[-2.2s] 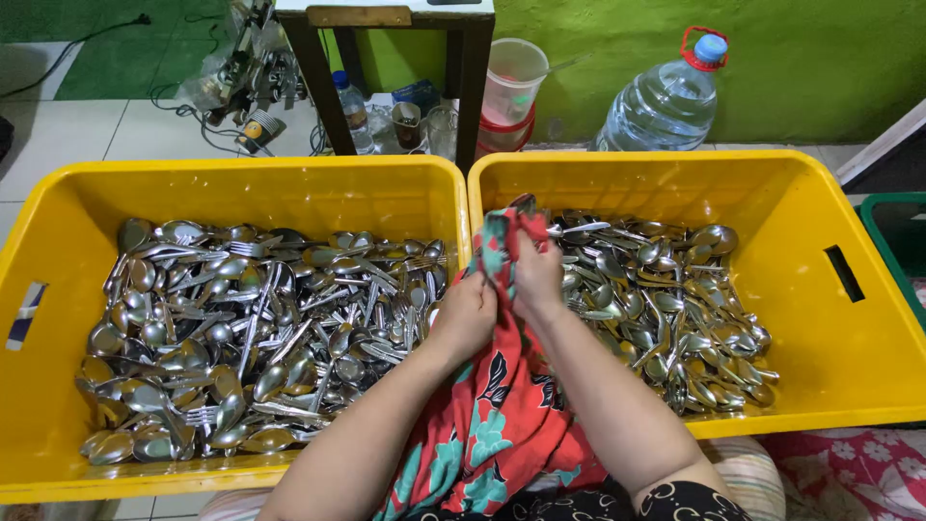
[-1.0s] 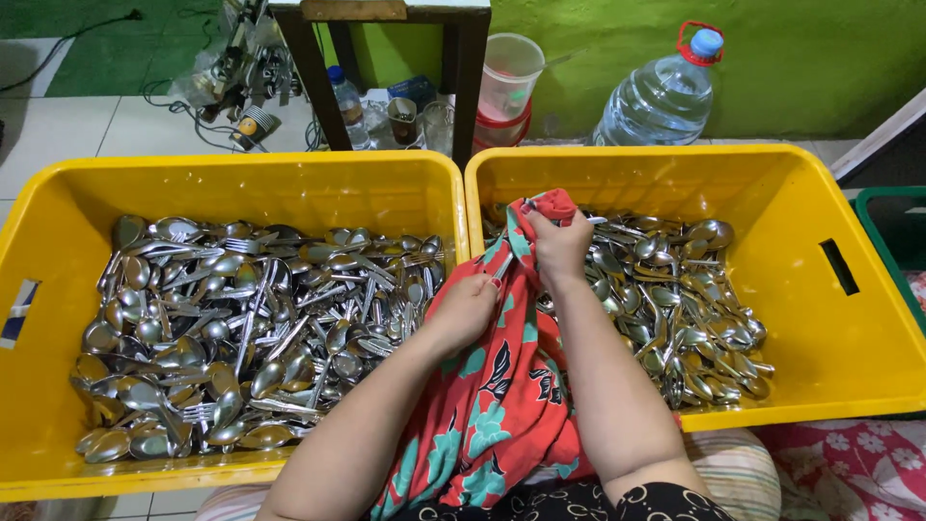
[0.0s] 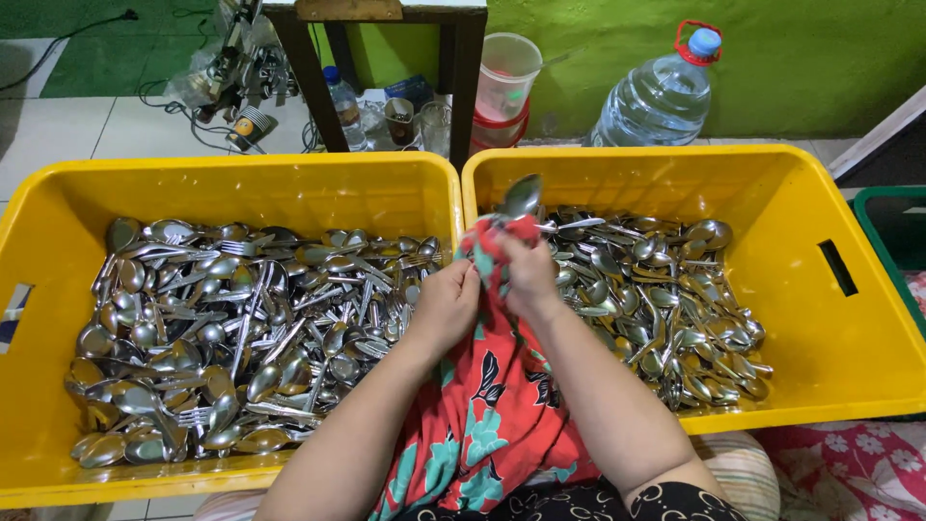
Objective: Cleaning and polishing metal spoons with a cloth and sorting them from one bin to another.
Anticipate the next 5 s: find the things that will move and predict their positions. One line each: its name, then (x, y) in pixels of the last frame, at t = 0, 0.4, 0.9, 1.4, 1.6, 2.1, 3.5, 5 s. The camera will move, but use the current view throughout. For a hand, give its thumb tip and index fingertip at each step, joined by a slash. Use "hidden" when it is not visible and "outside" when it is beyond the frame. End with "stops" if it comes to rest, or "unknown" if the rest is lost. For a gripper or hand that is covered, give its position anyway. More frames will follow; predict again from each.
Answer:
red floral cloth: (489, 384) (487, 382) (485, 378) (484, 381) (485, 381) (484, 378) (489, 384) (505, 360)
metal spoon: (506, 220) (520, 215) (536, 208) (556, 197) (551, 186) hidden hidden hidden
left hand: (473, 273)/(476, 294) (464, 268)/(471, 288) (468, 255)/(482, 270) (464, 256)/(458, 274) (483, 261)/(470, 265) (469, 248)/(464, 217) (487, 289)/(513, 256) (508, 303)/(485, 306)
right hand: (481, 225)/(489, 223) (477, 235)/(490, 231) (490, 231)/(498, 240) (480, 250)/(487, 240) (496, 229)/(497, 228) (473, 301)/(474, 250) (502, 246)/(515, 231) (581, 208)/(548, 207)

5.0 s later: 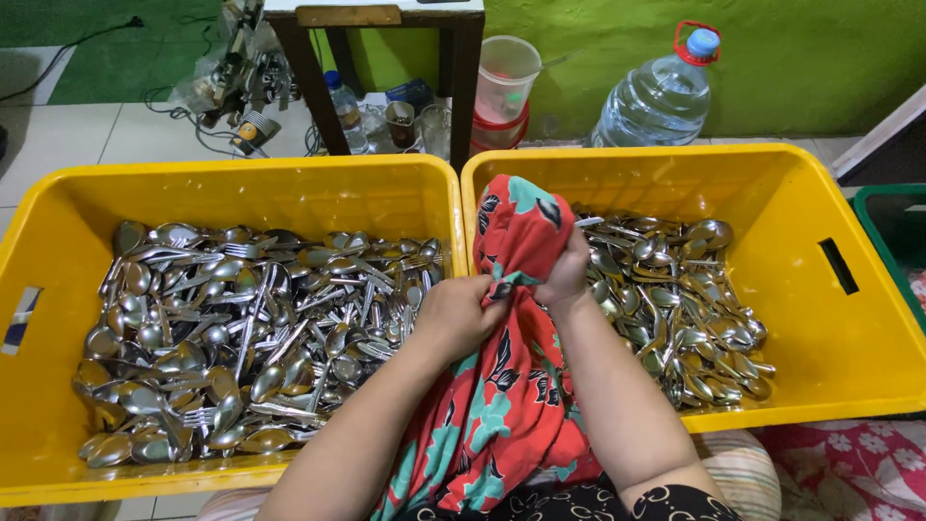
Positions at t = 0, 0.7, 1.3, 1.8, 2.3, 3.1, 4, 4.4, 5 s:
red floral cloth: (503, 362) (486, 345) (488, 358) (481, 368) (521, 335) (513, 346) (497, 333) (493, 338) (479, 347)
left hand: (506, 306)/(484, 309) (494, 219)/(509, 208) (497, 287)/(480, 222) (477, 217)/(477, 215) (533, 366)/(486, 350) (485, 468)/(446, 491) (382, 314)/(369, 297) (387, 316)/(383, 300) (333, 221)/(315, 209)
right hand: (577, 210)/(544, 210) (582, 197)/(618, 178) (520, 232)/(499, 219) (485, 244)/(457, 219) (537, 217)/(508, 197) (527, 229)/(511, 208) (603, 252)/(587, 243) (591, 269)/(579, 269) (491, 229)/(484, 239)

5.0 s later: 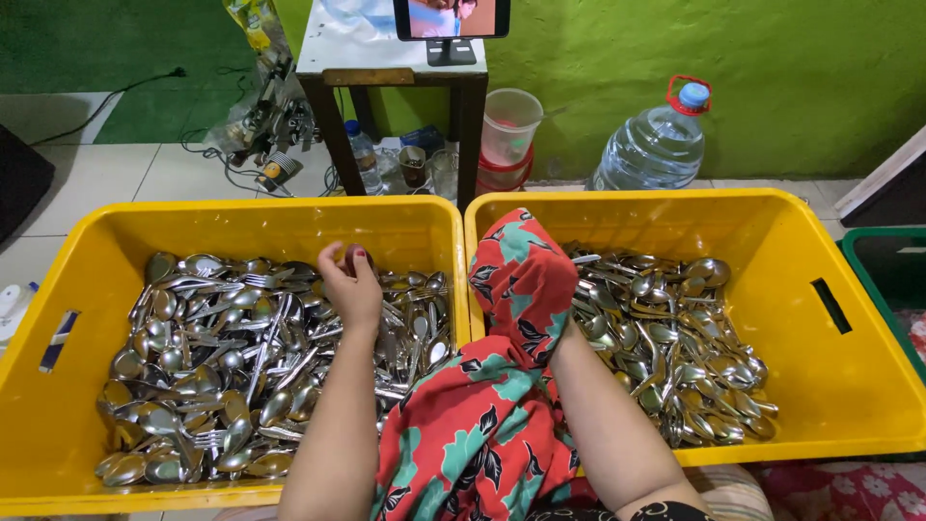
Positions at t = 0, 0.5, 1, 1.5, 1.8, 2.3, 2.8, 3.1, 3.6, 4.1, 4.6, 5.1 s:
red floral cloth: (489, 379) (494, 384) (510, 390) (510, 387) (511, 391) (515, 388) (505, 399) (507, 392) (510, 400) (506, 399) stops
metal spoon: (354, 263) (443, 280) hidden hidden hidden hidden hidden hidden hidden hidden hidden (507, 250)
left hand: (355, 255)/(339, 244) (444, 281)/(438, 274) (504, 316)/(514, 318) (499, 314)/(505, 321) (505, 313)/(506, 322) (497, 318)/(502, 327) (495, 312)/(494, 332) (495, 318)/(499, 335) (500, 321)/(504, 342) (492, 315)/(495, 336) (499, 320)/(500, 341) (490, 312)/(490, 331)
right hand: (503, 265)/(496, 274) (518, 267)/(485, 250) (517, 271)/(522, 257) (517, 281)/(514, 249) (538, 260)/(540, 243) (514, 270)/(505, 263) (515, 274)/(514, 253) (510, 270)/(521, 236) (534, 254)/(529, 253) (498, 277)/(515, 228) (550, 250)/(552, 253) (512, 272)/(510, 265)

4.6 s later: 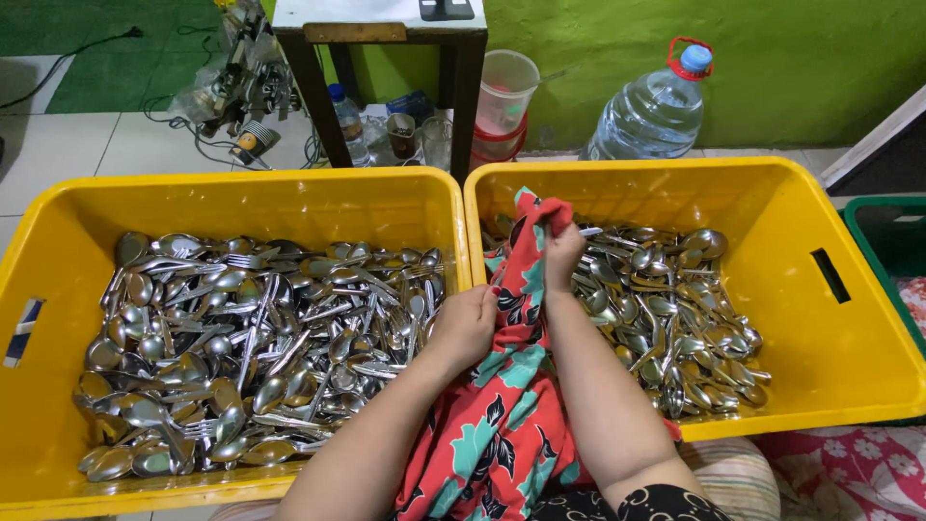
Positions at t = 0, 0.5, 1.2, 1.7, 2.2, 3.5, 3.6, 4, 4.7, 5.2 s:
metal spoon: hidden (501, 222) (495, 226) (489, 229) (532, 220) (525, 234) (533, 233) (539, 231) (519, 190) (521, 173)
left hand: (495, 294)/(495, 316) (485, 286)/(486, 305) (487, 285)/(481, 307) (472, 279)/(477, 297) (483, 283)/(483, 303) (462, 269)/(471, 285) (466, 264)/(481, 282) (468, 261)/(474, 280) (474, 263)/(477, 267) (474, 263)/(476, 269)
right hand: (544, 222)/(546, 225) (506, 245)/(504, 237) (526, 232)/(521, 235) (473, 262)/(469, 249) (532, 237)/(530, 232) (474, 261)/(473, 257) (484, 251)/(485, 247) (488, 252)/(493, 243) (501, 243)/(495, 243) (529, 233)/(529, 222)

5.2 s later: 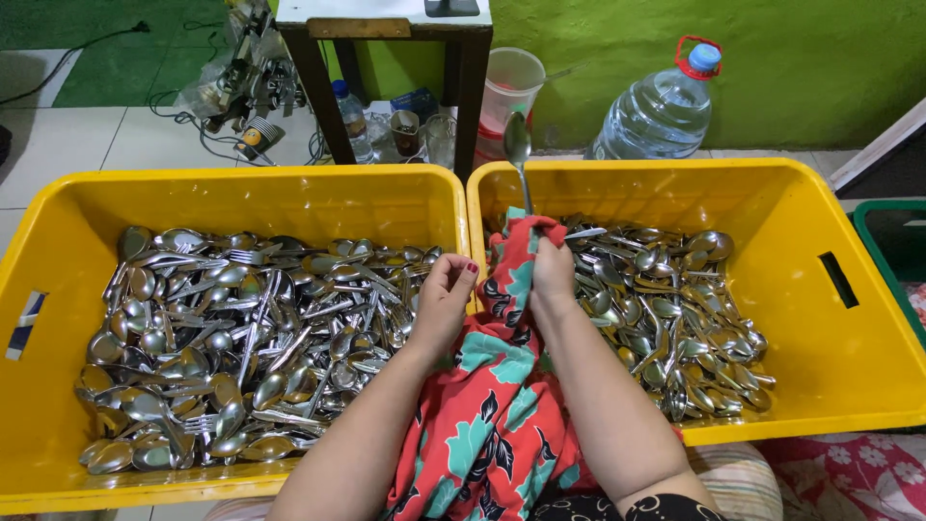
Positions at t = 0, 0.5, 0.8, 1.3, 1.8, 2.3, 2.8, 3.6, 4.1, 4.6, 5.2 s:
red floral cloth: (492, 376) (493, 377) (490, 374) (495, 377) (492, 375) (493, 377) (492, 395) (489, 397) (482, 380) (479, 367) (478, 365)
metal spoon: (522, 174) (536, 185) (540, 195) (553, 187) (575, 204) hidden hidden hidden hidden hidden hidden
left hand: (473, 265)/(475, 271) (475, 266)/(477, 272) (485, 272)/(479, 273) (485, 274)/(477, 272) (488, 276)/(476, 273) (458, 258)/(472, 252) (477, 280)/(485, 249) (475, 296)/(464, 255) (481, 285)/(433, 210) (379, 336)/(369, 332) (404, 337)/(400, 327)
right hand: (529, 235)/(530, 223) (539, 229)/(535, 220) (516, 240)/(518, 218) (549, 218)/(537, 226) (524, 237)/(528, 221) (540, 217)/(513, 226) (482, 255)/(474, 255) (472, 250)/(464, 271) (526, 222)/(497, 231) (541, 207)/(504, 214) (543, 213)/(495, 217)

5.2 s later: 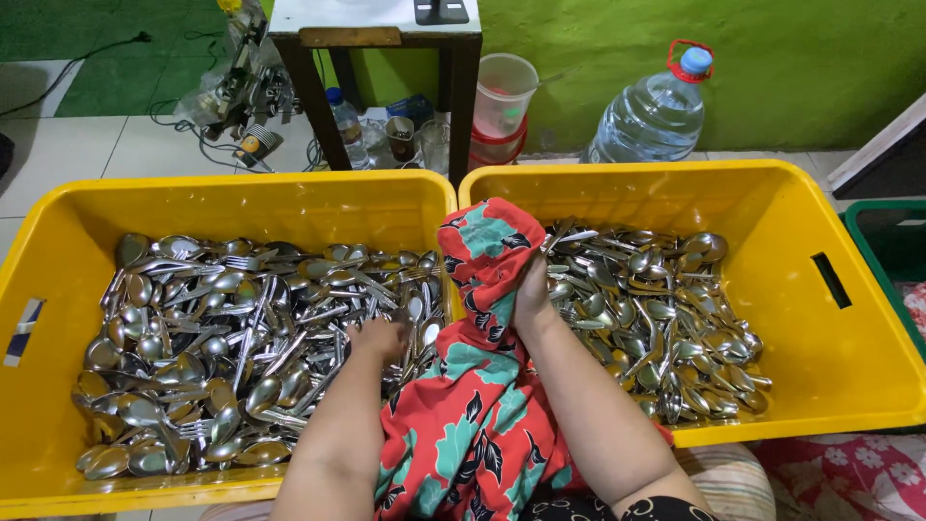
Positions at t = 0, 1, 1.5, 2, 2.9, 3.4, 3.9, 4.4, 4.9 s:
red floral cloth: (475, 373) (476, 380) (477, 375) (472, 384) (481, 385) (486, 387) (488, 388) (484, 390) (491, 388)
metal spoon: hidden (416, 286) (406, 274) (412, 248) hidden hidden (488, 276) (490, 239) hidden
left hand: (404, 345)/(400, 335) (410, 292)/(411, 292) (396, 278)/(398, 278) (386, 241)/(395, 237) (472, 300)/(478, 319) (477, 296)/(482, 320) (484, 299)/(484, 321) (466, 291)/(479, 306) (486, 298)/(487, 320)
right hand: (537, 222)/(490, 227) (545, 227)/(495, 222) (543, 225)/(499, 228) (515, 231)/(469, 234) (480, 257)/(484, 250) (485, 252)/(492, 240) (512, 229)/(510, 224) (474, 261)/(477, 242) (499, 232)/(508, 239)

